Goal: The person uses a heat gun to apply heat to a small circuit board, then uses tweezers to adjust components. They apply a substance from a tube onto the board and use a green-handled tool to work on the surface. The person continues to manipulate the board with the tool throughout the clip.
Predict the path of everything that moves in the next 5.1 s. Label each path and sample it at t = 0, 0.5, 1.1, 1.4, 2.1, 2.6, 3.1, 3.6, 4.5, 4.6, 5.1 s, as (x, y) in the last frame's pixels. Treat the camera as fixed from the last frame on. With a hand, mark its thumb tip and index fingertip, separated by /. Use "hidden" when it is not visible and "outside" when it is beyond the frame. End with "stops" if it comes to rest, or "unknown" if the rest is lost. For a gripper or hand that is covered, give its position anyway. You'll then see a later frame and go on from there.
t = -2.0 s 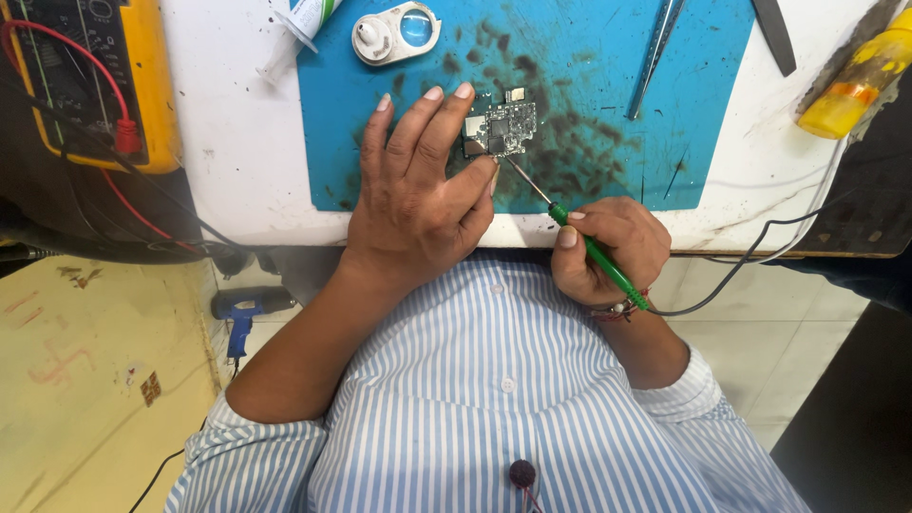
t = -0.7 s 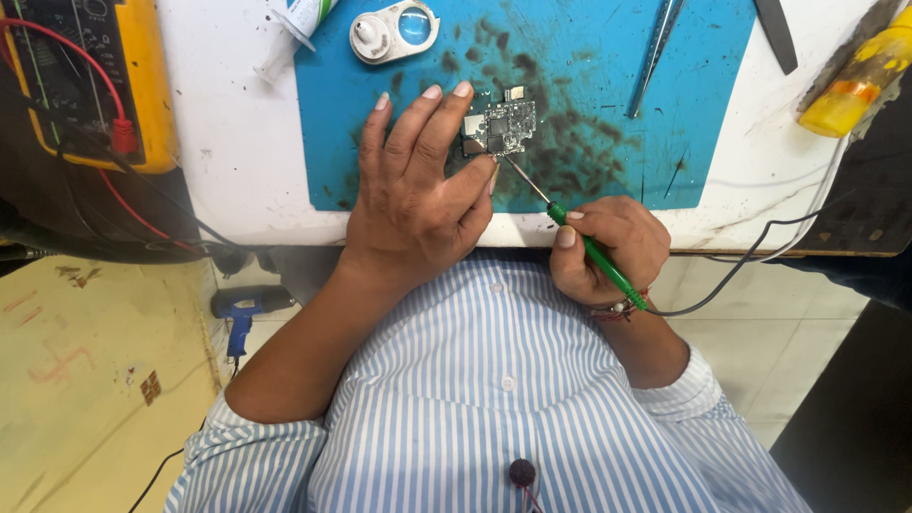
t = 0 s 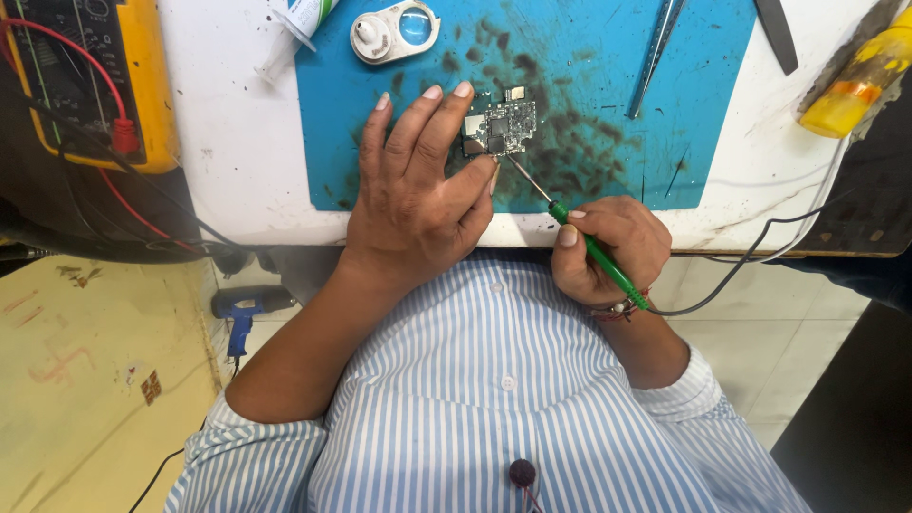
green-handled soldering iron: (583, 237) (581, 236) (612, 211) (628, 195) (594, 202) (577, 229) (575, 234) stops
left hand: (489, 182)/(484, 168) (488, 180)/(484, 166) (490, 183)/(478, 150) (488, 178)/(477, 141) (488, 181)/(481, 153) (494, 190)/(490, 153) stops
right hand: (569, 217)/(581, 217) (567, 215)/(580, 216) (611, 204)/(613, 184) (615, 184)/(621, 173) (579, 189)/(590, 175) (562, 211)/(573, 207) (558, 214)/(571, 213) stops

